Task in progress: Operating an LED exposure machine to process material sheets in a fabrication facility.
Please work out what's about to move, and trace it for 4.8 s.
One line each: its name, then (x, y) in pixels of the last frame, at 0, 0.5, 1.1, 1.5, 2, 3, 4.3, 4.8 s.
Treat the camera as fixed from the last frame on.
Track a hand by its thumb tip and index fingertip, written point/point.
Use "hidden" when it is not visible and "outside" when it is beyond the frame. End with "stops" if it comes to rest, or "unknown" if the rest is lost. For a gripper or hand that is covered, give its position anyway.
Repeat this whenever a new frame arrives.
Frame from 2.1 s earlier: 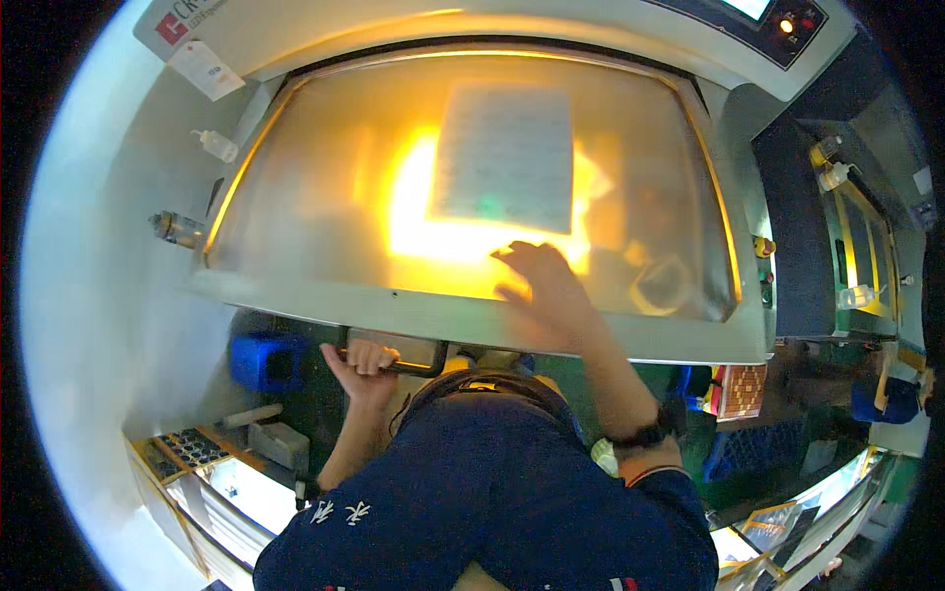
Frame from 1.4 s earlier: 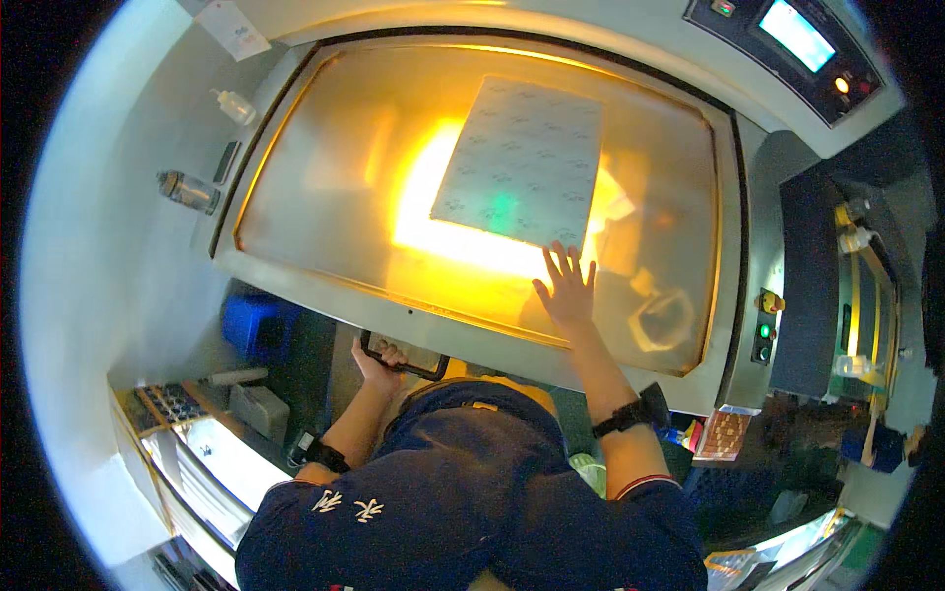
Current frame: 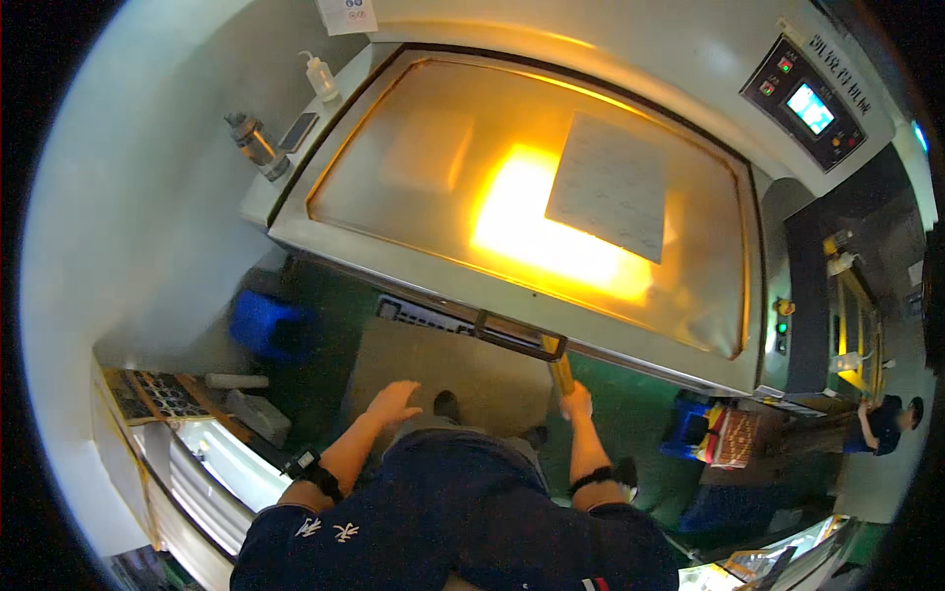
yellow squeegee with blue edge: (560, 369) (600, 407) (614, 204) (602, 117) (604, 149) (643, 130) (575, 282) (622, 141)
left hand: (420, 412)/(417, 387) (526, 404)/(544, 375) (559, 193)/(577, 179) (563, 111)/(577, 99) (555, 146)/(577, 127) (600, 123)/(615, 115) (508, 280)/(540, 250) (595, 163)/(595, 140)
right hand: (564, 391)/(567, 387) (666, 432)/(655, 417) (660, 229)/(650, 209) (649, 139)/(634, 116) (651, 175)/(639, 150) (686, 158)/(672, 137) (753, 340)/(780, 346) (759, 343)/(781, 350)

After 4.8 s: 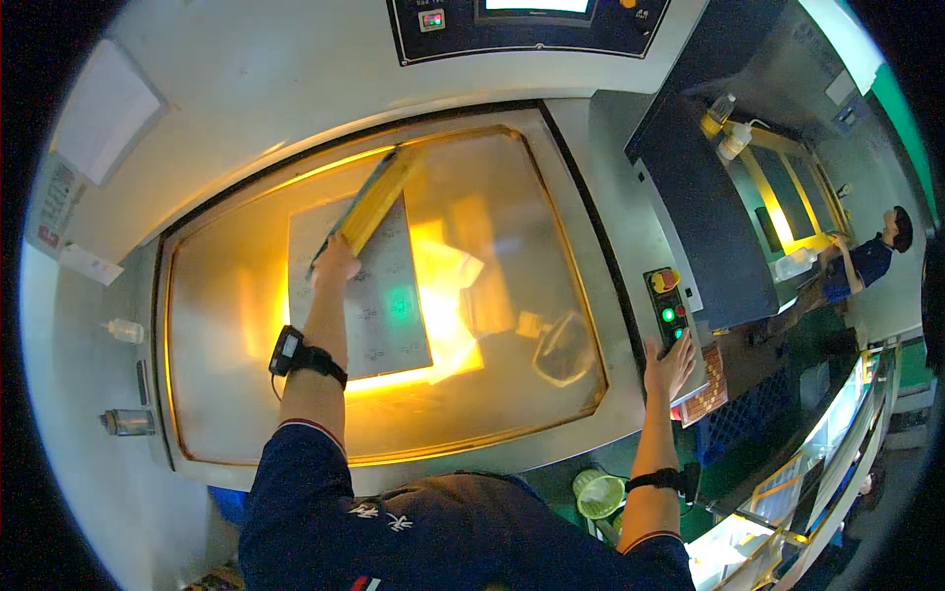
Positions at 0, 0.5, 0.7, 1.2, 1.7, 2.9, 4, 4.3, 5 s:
transparent machine lid with metal frame and black handle: hidden hidden hidden hidden hidden (378, 267) (334, 269) (349, 218) (324, 207)
yellow squeegee with blue edge: (366, 207) (462, 414) (458, 443) (407, 508) (389, 434) hidden hidden hidden hidden
pale sheet with faint printed logos: hidden hidden hidden hidden hidden (361, 250) (423, 365) (423, 340) (457, 561)
left hand: (348, 259)/(338, 229) (394, 459)/(410, 418) (407, 482)/(407, 444) (378, 547)/(372, 516) (353, 461)/(364, 438) (371, 451)/(359, 436) (223, 540)/(189, 495) (180, 537)/(153, 501) (164, 513)/(168, 505)
right hand: (652, 340)/(690, 330) (658, 332)/(688, 320) (656, 321)/(679, 312) (519, 437)/(516, 410) (460, 416)/(467, 403) (472, 470)/(478, 453) (477, 348)/(505, 335) (477, 363)/(501, 362) (458, 589)/(461, 580)

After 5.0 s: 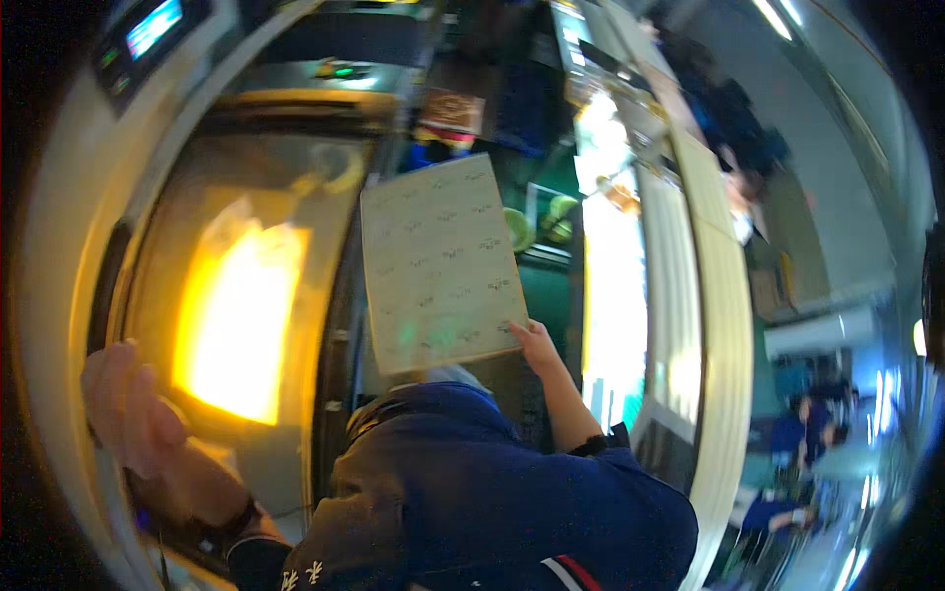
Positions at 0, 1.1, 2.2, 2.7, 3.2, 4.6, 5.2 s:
transparent machine lid with metal frame and black handle: (140, 295) (120, 286) stops
left hand: (144, 403)/(137, 369) (386, 482)/(381, 478) (289, 504)/(261, 503) (287, 515)/(254, 516) (302, 511)/(276, 512) (400, 461)/(389, 462) (389, 419)/(376, 408)
right hand: (511, 323)/(504, 322) (562, 294)/(553, 294) unknown

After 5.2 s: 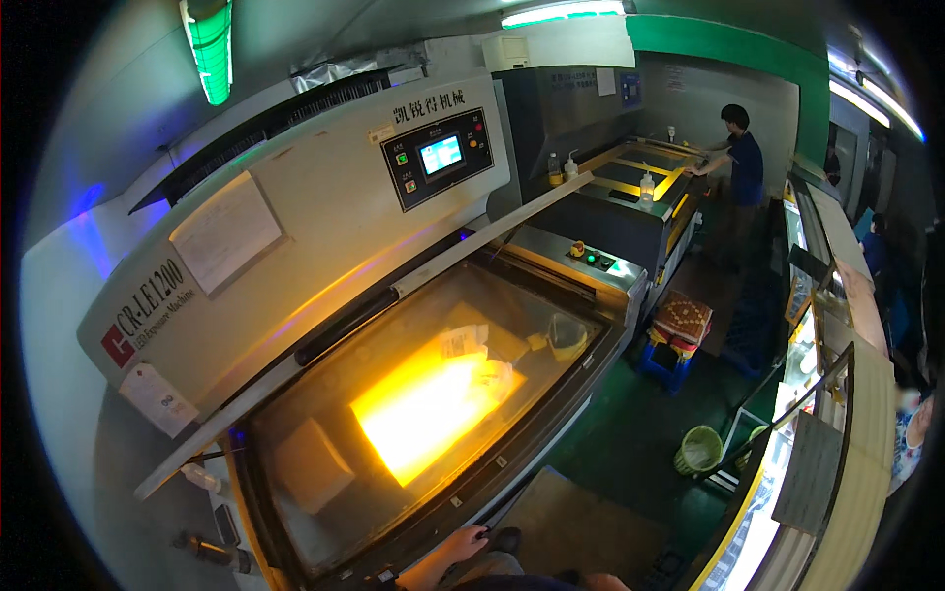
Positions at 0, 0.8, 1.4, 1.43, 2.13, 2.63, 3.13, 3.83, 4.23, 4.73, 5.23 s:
left hand: (490, 541)/(489, 528) (490, 532)/(495, 530) (510, 524)/(523, 510) (510, 523)/(523, 509) (512, 491)/(530, 477) (498, 486)/(513, 475) (507, 481)/(521, 472) (507, 479)/(509, 471) (504, 480)/(505, 472) (496, 481)/(501, 474) (492, 480)/(494, 472)
right hand: (599, 581)/(594, 576) outside outside outside outside outside (355, 587)/(351, 585) (360, 587)/(355, 584) outside outside outside

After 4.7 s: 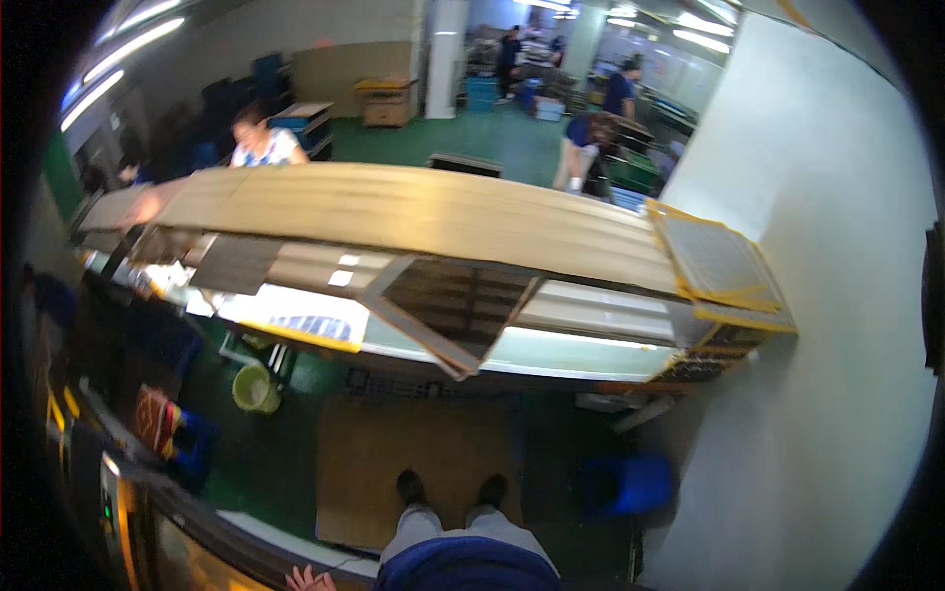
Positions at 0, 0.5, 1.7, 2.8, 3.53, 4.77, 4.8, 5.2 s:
gray sheet with dense grid pattern: (235, 264) (235, 264) (235, 264) (148, 274) outside outside stops
left hand: (325, 573)/(320, 571) (328, 577)/(323, 578) (325, 553)/(328, 545) outside unknown
right hand: (556, 572)/(558, 578) (545, 513)/(544, 510) (418, 468)/(421, 462) (202, 273)/(194, 268) outside outside outside (263, 590)/outside

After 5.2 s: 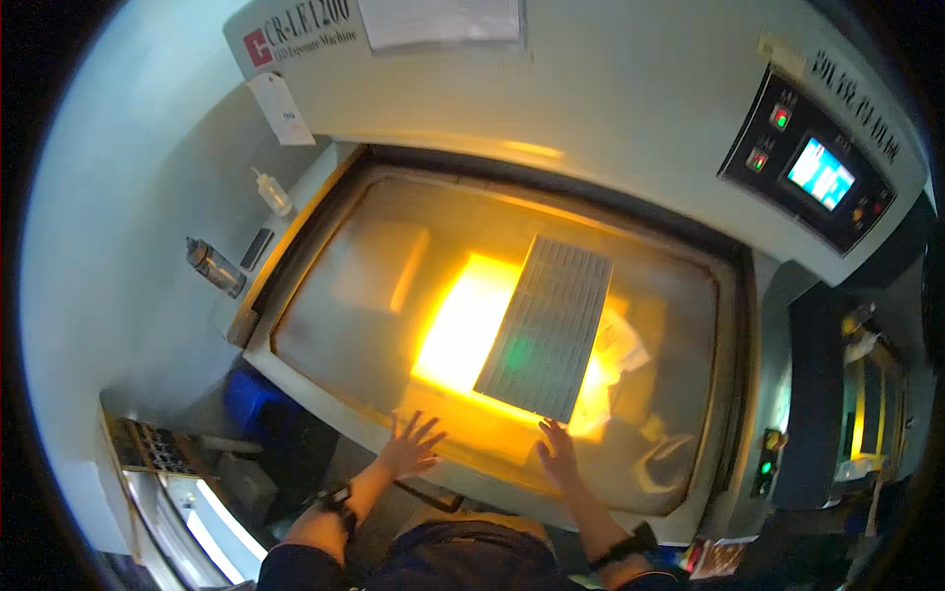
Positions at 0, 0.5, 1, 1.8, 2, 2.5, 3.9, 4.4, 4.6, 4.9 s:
yellow squeegee with blue edge: hidden hidden hidden (517, 460) (532, 395) (588, 232) (550, 417) (566, 290) (581, 251) (572, 253)
left hand: (443, 454)/(442, 423) (443, 462)/(449, 434) (452, 455)/(456, 427) (460, 452)/(481, 430) (477, 389)/(500, 367) (541, 235)/(558, 214) (488, 415)/(511, 389) (521, 290)/(535, 269) (527, 246)/(550, 228) (524, 261)/(545, 228)
right hand: (537, 445)/(543, 424) (480, 480)/(492, 471) (483, 502)/(493, 492) (571, 490)/(564, 467) (588, 428)/(578, 402) (634, 257)/(625, 237) (631, 472)/(649, 429) (630, 317)/(616, 291) (638, 275)/(624, 247) (631, 281)/(617, 255)

